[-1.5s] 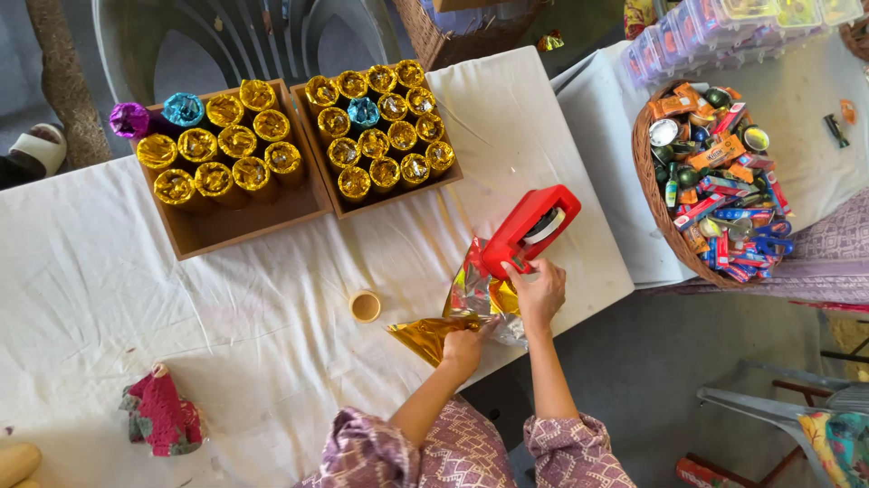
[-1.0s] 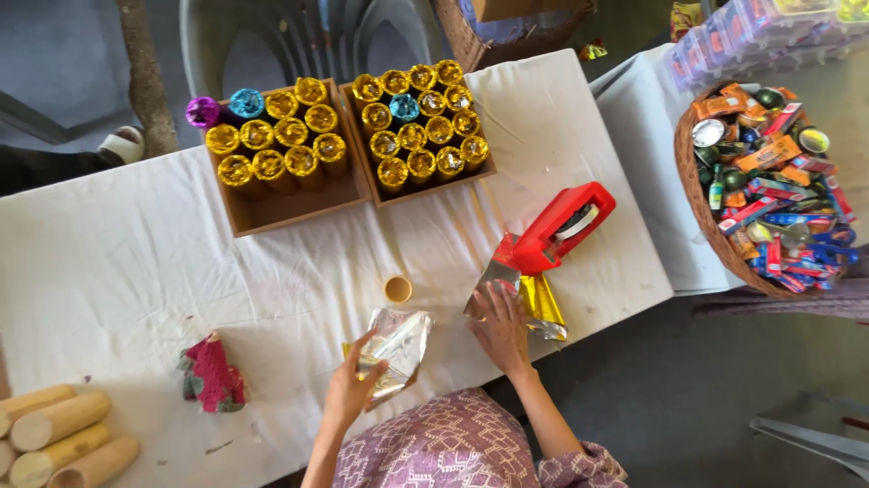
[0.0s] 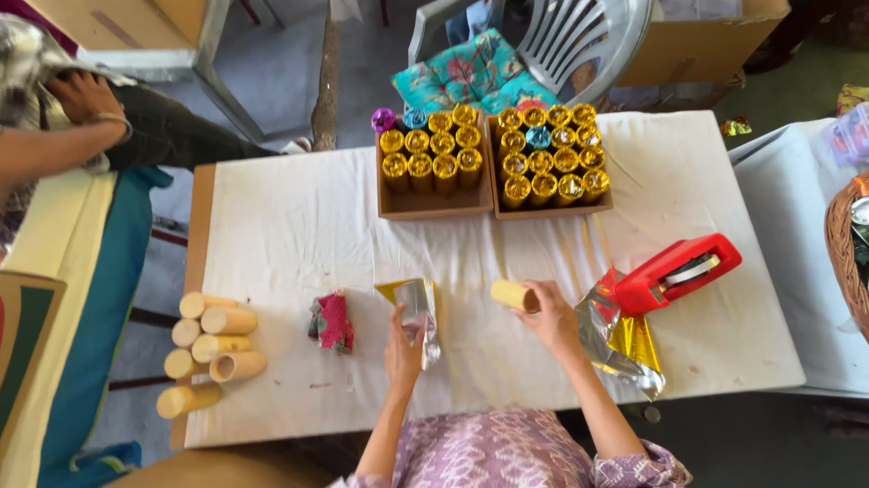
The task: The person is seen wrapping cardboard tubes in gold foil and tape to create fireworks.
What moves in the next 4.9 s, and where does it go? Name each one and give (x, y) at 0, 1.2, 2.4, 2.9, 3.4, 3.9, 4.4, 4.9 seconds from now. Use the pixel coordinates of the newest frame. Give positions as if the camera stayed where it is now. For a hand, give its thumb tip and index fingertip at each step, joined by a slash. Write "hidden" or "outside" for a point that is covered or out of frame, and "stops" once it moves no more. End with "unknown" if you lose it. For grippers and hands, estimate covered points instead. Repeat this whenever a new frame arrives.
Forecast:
gold and silver foil sheet: (413, 314) (437, 307) (457, 292) (483, 290) (475, 279) (461, 284) (464, 300) (485, 295)
cardboard tube: (515, 296) (526, 309) (518, 295) (478, 310) (493, 307) (484, 291) (496, 285) (499, 307)
left hand: (423, 331)/(402, 305) (448, 346)/(459, 334) (494, 374)/(488, 333) (495, 387)/(500, 350) (501, 369)/(495, 333) (505, 368)/(483, 322) (463, 359)/(456, 326) (478, 362)/(475, 329)
right hand: (512, 312)/(523, 284) (530, 322)/(544, 301) (530, 309)/(543, 287) (490, 319)/(494, 298) (514, 312)/(517, 296) (505, 292)/(503, 282) (518, 291)/(517, 280) (520, 321)/(522, 298)

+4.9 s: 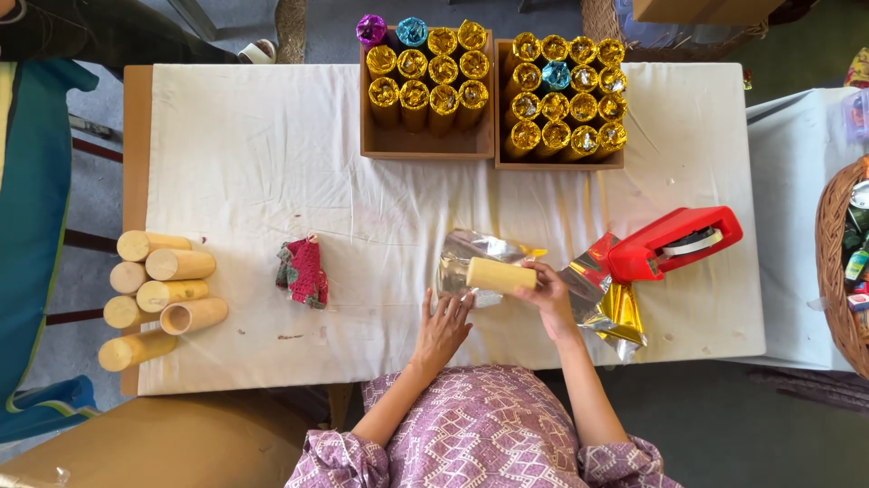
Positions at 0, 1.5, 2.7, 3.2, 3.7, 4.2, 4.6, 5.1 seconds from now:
cardboard tube: (501, 277) (472, 291) (473, 302) (470, 300) stops
left hand: (468, 326)/(468, 292) (440, 315)/(441, 299) (452, 321)/(467, 289) (449, 312)/(459, 301) (452, 312)/(461, 293) (448, 313)/(457, 290) stops
right hand: (519, 290)/(523, 266) (480, 312)/(477, 275) (485, 322)/(474, 287) (484, 320)/(474, 287) (479, 330)/(477, 281) (490, 318)/(485, 282) (518, 313)/(512, 296) (474, 321)/(473, 275)

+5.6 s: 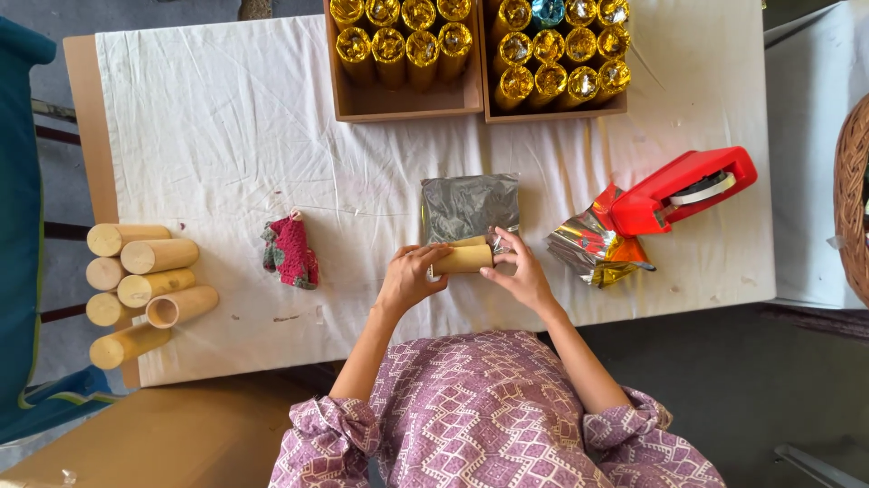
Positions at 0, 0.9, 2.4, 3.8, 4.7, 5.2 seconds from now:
gold and silver foil sheet: (470, 213) (469, 212) (470, 233) (472, 238) (472, 238) (472, 248)
right hand: (482, 272)/(499, 230) (464, 276)/(462, 250) (468, 286)/(467, 254) (511, 252)/(510, 235) (478, 282)/(469, 246) (477, 285)/(478, 249)

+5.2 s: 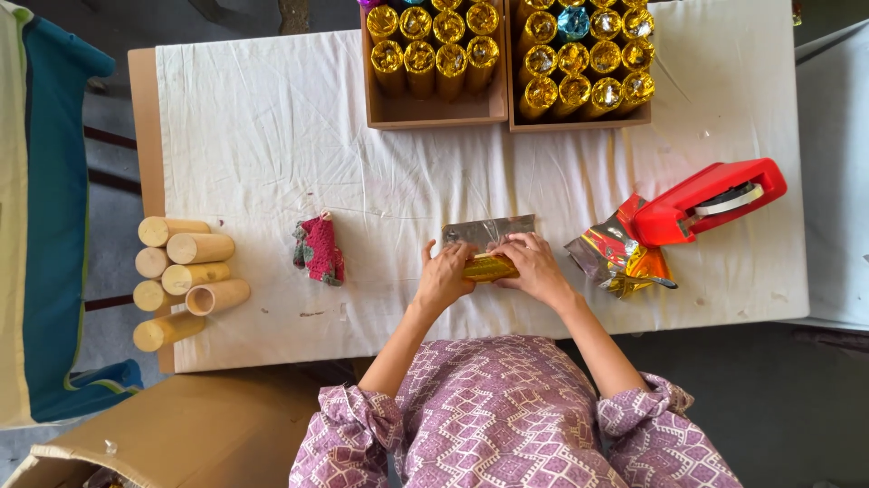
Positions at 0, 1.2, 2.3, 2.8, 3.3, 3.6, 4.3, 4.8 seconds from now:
cardboard tube: (486, 267) (483, 269) (478, 266) (478, 263) (481, 260) (483, 258) (480, 248) (474, 254)
left hand: (469, 282)/(474, 250) (470, 291)/(467, 250) (462, 242)/(449, 235) (466, 236)/(457, 240) (471, 245)/(459, 238) (478, 253)/(464, 227) (481, 246)/(464, 229) (466, 248)/(465, 231)
right hand: (494, 286)/(495, 250) (492, 287)/(485, 253) (490, 285)/(483, 252) (489, 282)/(482, 248) (491, 279)/(483, 245) (494, 273)/(485, 239) (488, 256)/(483, 206) (489, 255)/(492, 238)

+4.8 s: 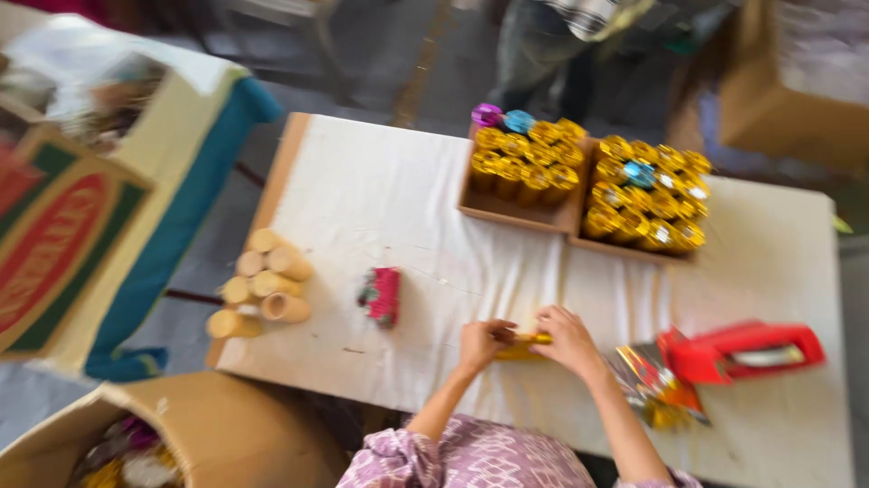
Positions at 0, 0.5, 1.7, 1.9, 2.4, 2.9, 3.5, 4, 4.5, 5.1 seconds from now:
gold and silver foil sheet: (521, 346) (526, 347) (540, 339) (542, 342) (539, 341) (535, 338) (533, 337) (531, 335) (531, 332) (539, 333)
cardboard tube: (519, 347) (523, 347) (537, 340) (539, 342) (536, 341) (530, 338) (530, 338) (528, 336) (528, 332) (537, 334)
right hand: (533, 351)/(539, 336) (532, 356)/(531, 334) (542, 357)/(544, 349) (571, 348)/(577, 345) (530, 356)/(530, 336) (529, 354)/(529, 334) (532, 349)/(539, 322) (521, 345)/(523, 323) (541, 341)/(555, 353) (711, 363)/(711, 364)

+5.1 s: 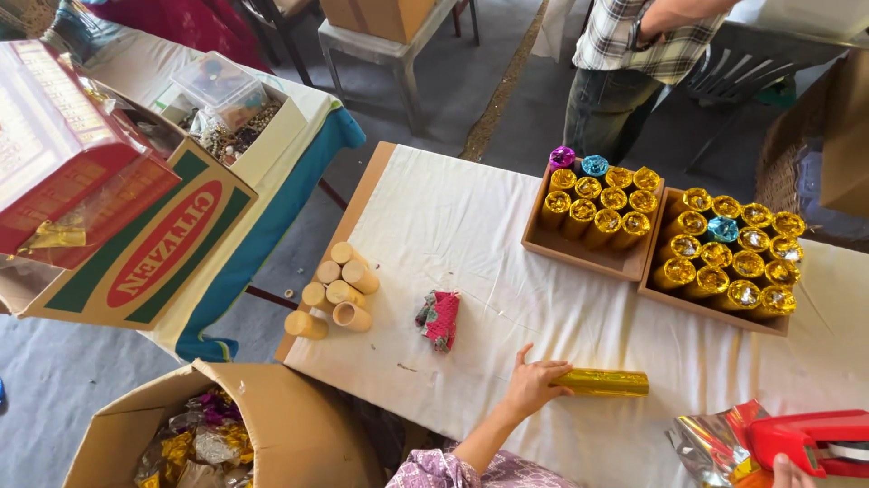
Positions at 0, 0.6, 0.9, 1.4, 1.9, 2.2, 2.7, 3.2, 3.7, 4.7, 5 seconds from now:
right hand: (799, 452)/(798, 453) (826, 458)/(822, 456) (824, 453)/(832, 452) (813, 447)/(819, 446) (834, 457)/(848, 454) (835, 462)/(843, 454) (822, 439)/(830, 437) (818, 448)/(840, 457) (819, 451)/(842, 477) (800, 450)/(818, 474) (797, 447)/(816, 472)

